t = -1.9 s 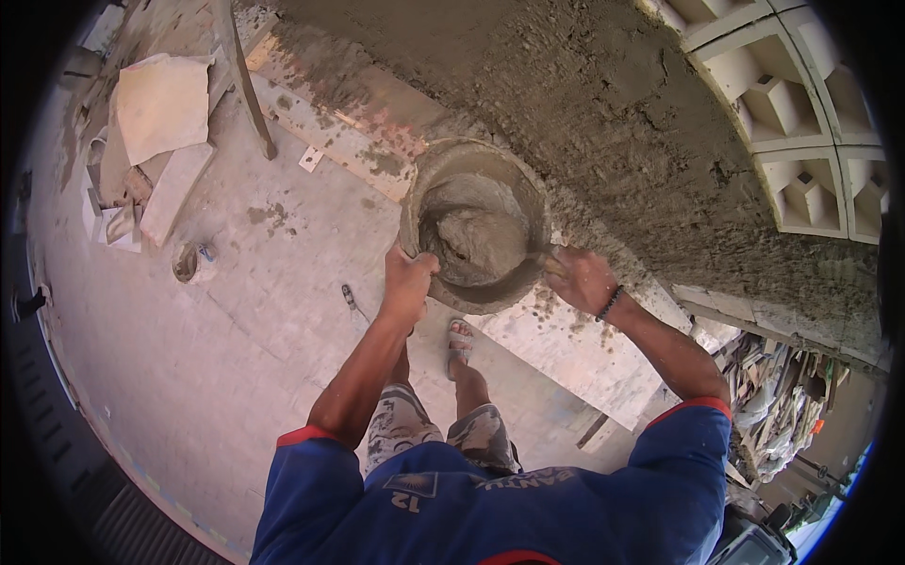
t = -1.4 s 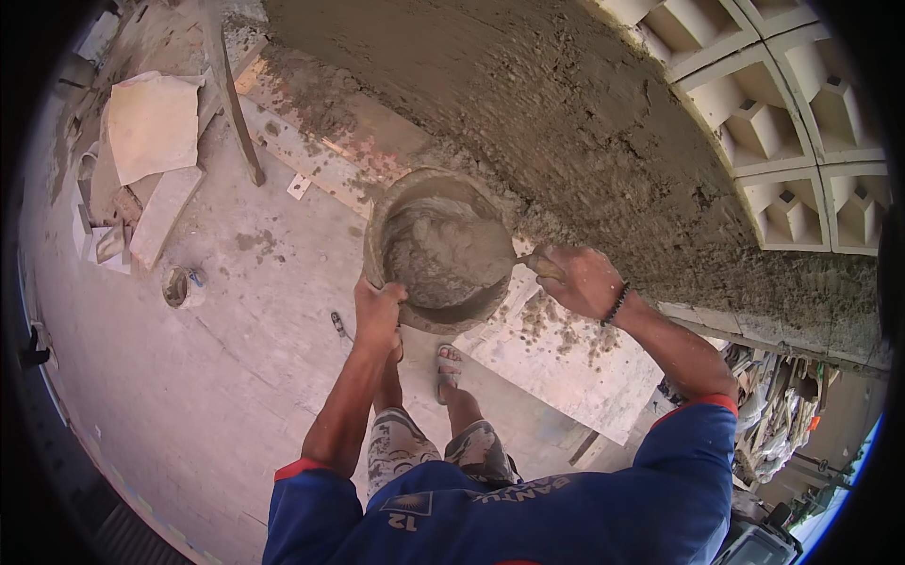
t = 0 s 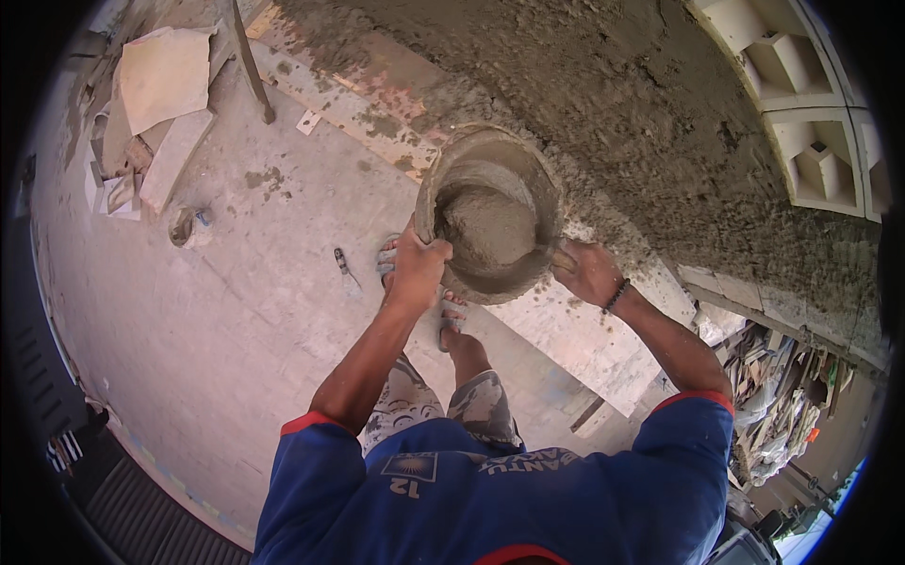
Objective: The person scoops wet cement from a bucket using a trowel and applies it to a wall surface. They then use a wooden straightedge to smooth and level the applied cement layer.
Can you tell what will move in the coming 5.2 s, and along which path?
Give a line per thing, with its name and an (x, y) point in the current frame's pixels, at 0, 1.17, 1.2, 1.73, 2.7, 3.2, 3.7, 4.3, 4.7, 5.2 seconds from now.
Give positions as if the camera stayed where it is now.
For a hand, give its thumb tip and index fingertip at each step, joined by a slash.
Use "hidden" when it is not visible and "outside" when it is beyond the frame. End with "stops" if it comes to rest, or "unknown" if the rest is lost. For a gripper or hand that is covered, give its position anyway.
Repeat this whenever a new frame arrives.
cement-coated bucket: (489, 215) (482, 234) (485, 233) (498, 231) (496, 262) (554, 261) (540, 244) (510, 269) (547, 265) (528, 271)
wooden-handled trowel: (512, 236) (543, 196) (545, 197) (521, 247) (602, 188) (557, 276) (588, 258) (693, 120) (583, 235) (536, 283)
left hand: (448, 249)/(445, 210) (448, 270)/(444, 240) (451, 268)/(446, 238) (458, 269)/(456, 233) (468, 295)/(462, 269) (519, 293)/(515, 255) (503, 284)/(496, 248) (481, 312)/(473, 281) (514, 302)/(507, 262) (498, 301)/(493, 266)
right hand: (556, 272)/(556, 247) (599, 233)/(586, 216) (595, 236)/(582, 219) (559, 285)/(560, 264) (645, 227)/(642, 201) (593, 300)/(594, 279) (635, 292)/(639, 270) (725, 155)/(728, 135) (621, 266)/(610, 246) (571, 310)/(567, 295)

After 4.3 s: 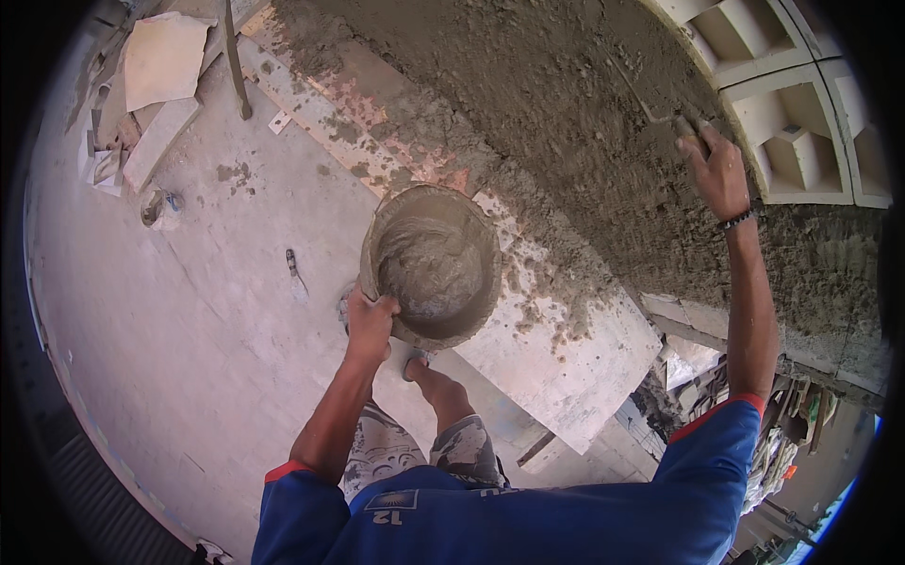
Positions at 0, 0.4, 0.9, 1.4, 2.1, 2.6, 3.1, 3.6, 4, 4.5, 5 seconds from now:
cement-coated bucket: (430, 266) (468, 264) (450, 270) (419, 258) (431, 253) (446, 251) (437, 237) (433, 235) (448, 245) (453, 247) (451, 239)
wooden-handled trowel: (648, 110) (517, 238) (465, 289) (484, 252) (469, 233) (456, 261) (469, 243) (555, 174) (483, 232) (466, 259) (495, 241)
left hand: (392, 308)/(390, 275) (426, 299)/(426, 257) (412, 299)/(414, 262) (390, 285)/(388, 264) (408, 267)/(409, 247) (424, 256)/(426, 242) (412, 248)/(414, 229) (408, 247)/(411, 226) (428, 251)/(433, 231) (431, 254)/(434, 232) (425, 248)/(426, 224)
right hand: (685, 147)/(691, 128) (560, 275)/(549, 252) (501, 322)/(500, 306) (521, 268)/(523, 249) (503, 256)/(502, 244) (477, 280)/(481, 269) (500, 267)/(504, 246) (572, 204)/(585, 186) (499, 253)/(500, 244) (485, 278)/(490, 264) (527, 268)/(538, 248)

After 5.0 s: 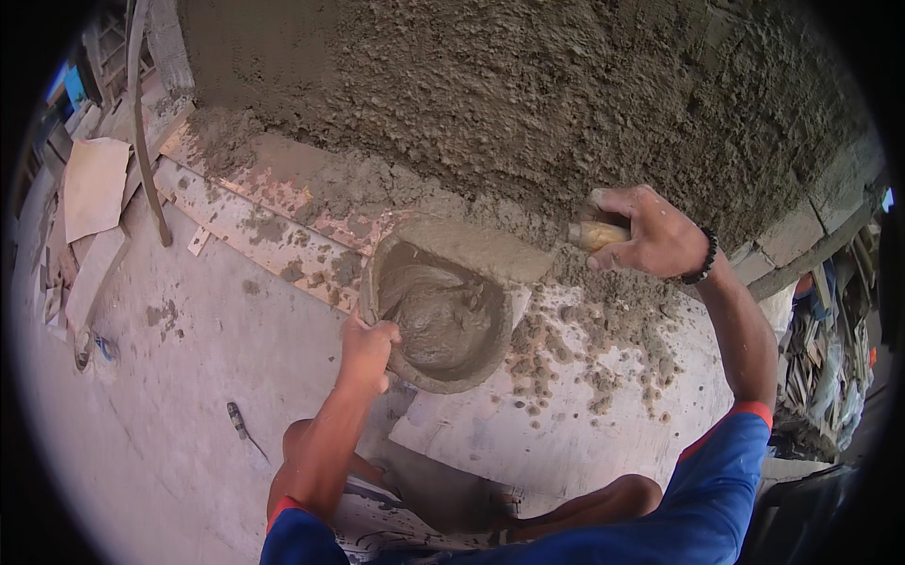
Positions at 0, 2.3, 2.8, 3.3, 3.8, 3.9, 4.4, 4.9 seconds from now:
cement-coated bucket: (436, 305) (428, 331) (451, 324) (474, 341) (471, 320) (473, 317) (468, 315) (482, 319)
wooden-handled trowel: (512, 251) (570, 197) (512, 298) (488, 362) (506, 310) (517, 302) (672, 93) (529, 292)
left hand: (396, 333)/(388, 295) (387, 359)/(382, 324) (413, 347)/(409, 309) (445, 350)/(447, 313) (432, 343)/(428, 304) (431, 342)/(427, 301) (428, 339)/(426, 301) (451, 337)/(451, 296)
right hand: (589, 266)/(588, 227) (620, 193)/(625, 178) (574, 306)/(571, 291) (529, 373)/(522, 355) (567, 335)/(563, 308) (584, 329)/(580, 294) (710, 118)/(710, 100) (589, 309)/(585, 294)

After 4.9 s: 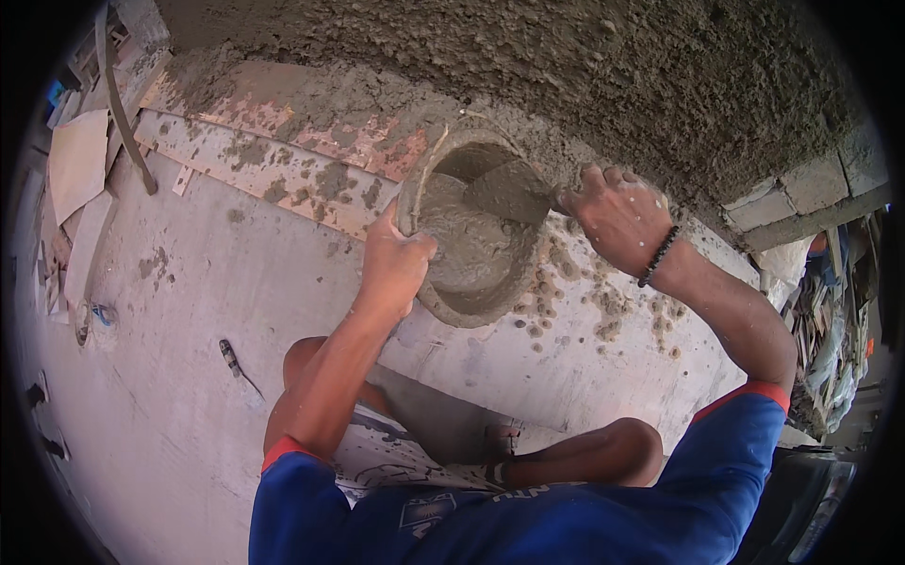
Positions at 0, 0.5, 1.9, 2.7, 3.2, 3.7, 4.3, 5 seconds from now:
cement-coated bucket: (468, 223) (498, 245) (463, 250) (514, 246) (497, 199) (379, 213) hidden hidden
wooden-handled trowel: (523, 194) (503, 281) (612, 167) (517, 272) (566, 179) hidden outside hidden
left hand: (432, 244)/(432, 198) (464, 256)/(464, 207) (410, 280)/(403, 228) (466, 260)/(467, 208) (421, 248)/(417, 185) (271, 330)/(267, 233) unknown
right hand: (592, 216)/(588, 198) (545, 295)/(539, 271) (669, 199)/(665, 183) (553, 298)/(548, 263) (666, 235)/(659, 184) unknown

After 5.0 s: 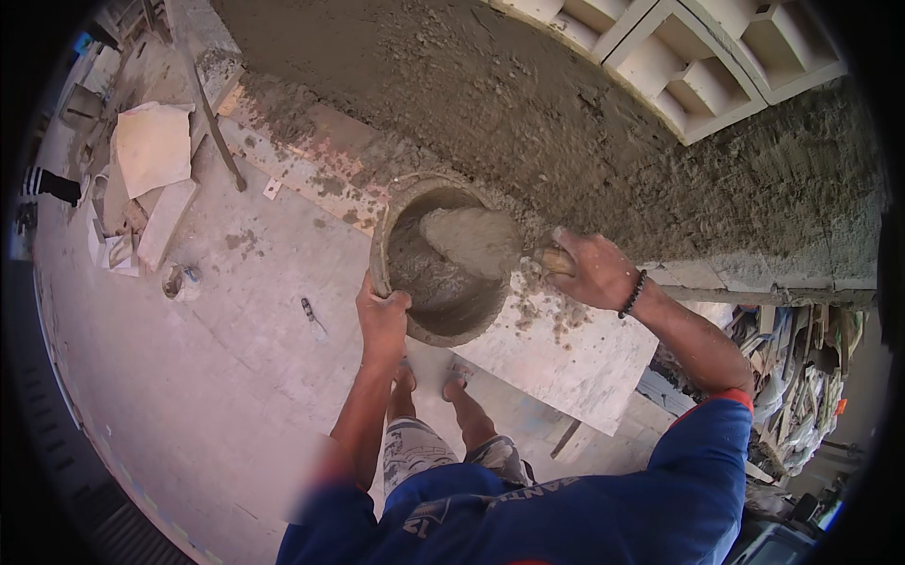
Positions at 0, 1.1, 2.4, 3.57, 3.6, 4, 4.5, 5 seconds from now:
cement-coated bucket: (443, 260) (488, 275) (452, 296) (246, 204) (236, 202) (185, 151) (210, 141) (224, 125)
wooden-handled trowel: (492, 246) (531, 249) (633, 140) (310, 239) (303, 234) (236, 154) (284, 48) (249, 100)
left hand: (405, 298)/(399, 266) (461, 303)/(452, 263) (418, 332)/(410, 300) (229, 239)/(223, 202) (218, 235)/(213, 198) (166, 189)/(166, 164) (186, 171)/(188, 155) (203, 150)/(207, 137)
right hand: (556, 276)/(558, 246) (573, 282)/(564, 267) (685, 173)/(685, 150) (329, 245)/(337, 225) (319, 242)/(328, 221) (270, 151)/(275, 130) (303, 31)/(321, 29) (275, 76)/(276, 71)

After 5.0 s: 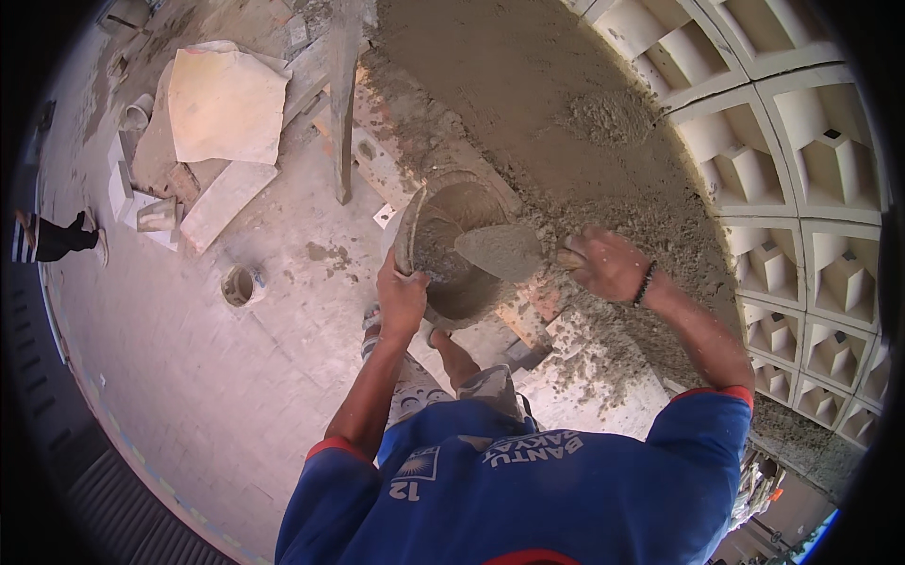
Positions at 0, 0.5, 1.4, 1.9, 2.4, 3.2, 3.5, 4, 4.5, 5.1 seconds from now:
cement-coated bucket: (455, 247) (419, 198) (387, 201) (386, 202) (389, 202) (383, 195) (380, 195) (390, 195) (393, 196) (404, 198)
wooden-handled trowel: (519, 253) (460, 232) (416, 197) (481, 143) (416, 187) (406, 190) (426, 159) (433, 176) (419, 194) (420, 198)
left hand: (422, 275)/(414, 242) (392, 227)/(399, 185) (360, 220)/(360, 200) (363, 218)/(365, 199) (376, 212)/(377, 189) (362, 208)/(362, 186) (359, 206)/(359, 185) (369, 208)/(371, 187) (376, 208)/(378, 186) (383, 208)/(385, 188)
right hand: (579, 268)/(571, 247) (478, 250)/(480, 237) (456, 212)/(458, 192) (498, 164)/(507, 147) (431, 205)/(436, 201) (435, 205)/(436, 187) (448, 172)/(456, 161) (458, 194)/(459, 179) (434, 209)/(435, 204) (445, 219)/(447, 204)

